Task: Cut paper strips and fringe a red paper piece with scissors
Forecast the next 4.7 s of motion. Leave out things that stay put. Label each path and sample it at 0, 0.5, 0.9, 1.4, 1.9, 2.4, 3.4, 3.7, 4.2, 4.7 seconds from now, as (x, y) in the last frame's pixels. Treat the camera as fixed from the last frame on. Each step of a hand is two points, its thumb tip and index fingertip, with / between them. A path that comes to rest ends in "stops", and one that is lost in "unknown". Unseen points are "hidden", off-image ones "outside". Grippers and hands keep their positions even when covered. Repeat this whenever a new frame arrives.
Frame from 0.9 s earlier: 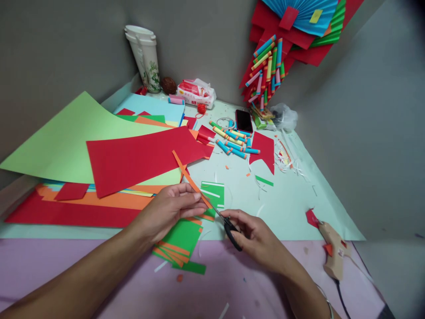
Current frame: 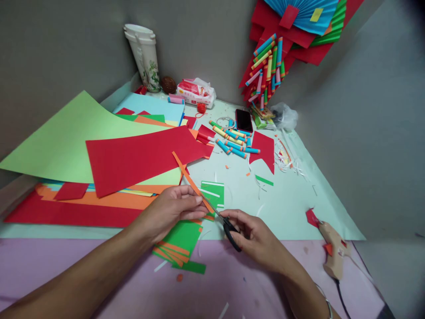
left hand: (208, 199)/(206, 201) (207, 198)/(206, 201) (202, 192)/(199, 195) (204, 195)/(201, 196) (204, 195)/(200, 197) (203, 195)/(200, 197) (202, 194)/(199, 197) (202, 194)/(198, 197) (203, 194)/(200, 197) (205, 195)/(202, 199)

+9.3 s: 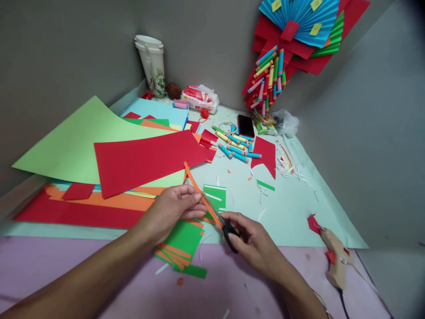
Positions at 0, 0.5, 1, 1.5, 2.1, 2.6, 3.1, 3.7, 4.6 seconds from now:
black-handled scissors: (226, 228) (226, 227) (225, 228) (225, 227) (225, 227) (225, 226) (225, 226) (254, 197) (254, 200)
long orange paper strip: (202, 196) (203, 196) (203, 197) (202, 197) (202, 196) (203, 199) (200, 195) (198, 198) (192, 200)
left hand: (206, 196)/(203, 200) (207, 198)/(204, 204) (208, 198)/(205, 202) (208, 200)/(205, 202) (207, 199)/(203, 202) (205, 193)/(204, 196) (204, 192)/(202, 196) (203, 196)/(203, 193) (195, 188)/(205, 182)
right hand: (228, 237)/(219, 217) (229, 237)/(219, 217) (229, 238)/(219, 218) (229, 236)/(219, 217) (228, 236)/(218, 217) (227, 235)/(218, 218) (227, 233)/(219, 214) (254, 204)/(253, 190) (260, 198)/(255, 199)

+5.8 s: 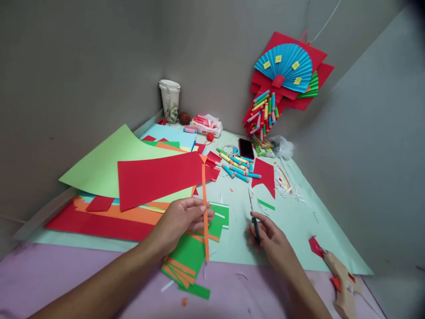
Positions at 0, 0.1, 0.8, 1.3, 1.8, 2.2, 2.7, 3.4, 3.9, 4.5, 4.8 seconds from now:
black-handled scissors: (254, 223) (252, 222) (262, 214) (269, 215) stops
long orange paper strip: (205, 213) (205, 215) (209, 213) (225, 249) (262, 228) (256, 233) (256, 223) stops
green paper rectangle with orange trim: (213, 227) (213, 227) (213, 227) (213, 227) (213, 227) (216, 222) (223, 217) (238, 244) (238, 249) stops
white tape backing strip: (218, 215) (218, 215) (218, 215) (218, 215) (218, 215) (217, 212) (220, 210) (231, 235) (231, 240) stops
left hand: (208, 206)/(208, 208) (208, 206)/(208, 207) (209, 207)/(209, 206) (228, 240)/(227, 245) (214, 221)/(213, 221) (209, 227)/(207, 211) (217, 215)/(211, 209) (227, 239)/(236, 243) (226, 244)/(239, 247) stops
right hand: (252, 223)/(250, 215) (252, 226)/(250, 214) (269, 227)/(263, 212) (248, 235)/(245, 220) (268, 221)/(263, 227) (260, 218)/(257, 227) (267, 222)/(273, 208) (240, 244)/(235, 237) (238, 247)/(233, 245) stops

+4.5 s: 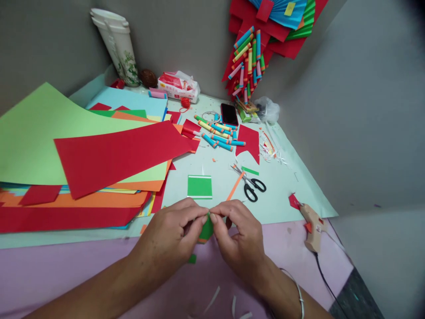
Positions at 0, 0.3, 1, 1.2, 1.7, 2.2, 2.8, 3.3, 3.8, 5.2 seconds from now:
left hand: (202, 217)/(216, 219) (202, 217)/(216, 219) (202, 218)/(216, 219) (203, 218)/(218, 217) (202, 218)/(218, 217) (203, 219)/(218, 217) (205, 220)/(218, 220) (203, 220)/(217, 217) (203, 216)/(212, 215) (205, 214)/(207, 220)
right hand: (217, 217)/(209, 219) (216, 216)/(210, 218) (219, 215)/(216, 219) (217, 218)/(213, 222) (218, 217)/(214, 218) (217, 216)/(214, 217) (216, 218)/(215, 217) (214, 218)/(215, 217) (218, 220)/(212, 220) (226, 213)/(221, 216)

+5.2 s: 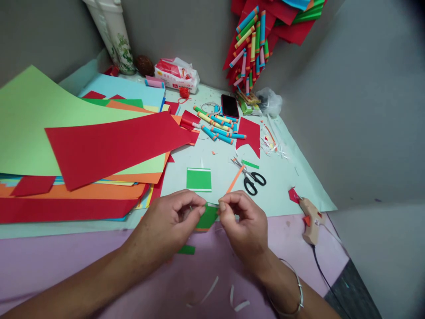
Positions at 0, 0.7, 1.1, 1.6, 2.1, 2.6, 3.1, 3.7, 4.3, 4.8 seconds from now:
long orange paper strip: (232, 184) (232, 184) (232, 184) (232, 184) (220, 206) (234, 186) (213, 205) (210, 207) (206, 204) (202, 204)
green paper rectangle with orange trim: (207, 217) (208, 216) (181, 184) (186, 189) (182, 185) (181, 189) (190, 196) (195, 205) stops
white tape backing strip: (212, 205) (214, 209) (236, 224) (218, 276) stops
left hand: (203, 207)/(206, 213) (204, 211)/(212, 213) (172, 171)/(172, 173) (180, 176)/(178, 174) (178, 172)/(176, 173) (178, 174)/(178, 172) (187, 185)/(192, 185) (196, 196)/(203, 193) (199, 202)/(207, 198) (199, 197)/(204, 198)
right hand: (225, 206)/(220, 208) (219, 213)/(215, 218) (246, 220)/(250, 230) (222, 211)/(215, 208) (221, 225)/(216, 219) (213, 218)/(207, 220) (210, 205)/(207, 207) (208, 205)/(205, 211) (209, 205)/(208, 213) (208, 207)/(207, 214)

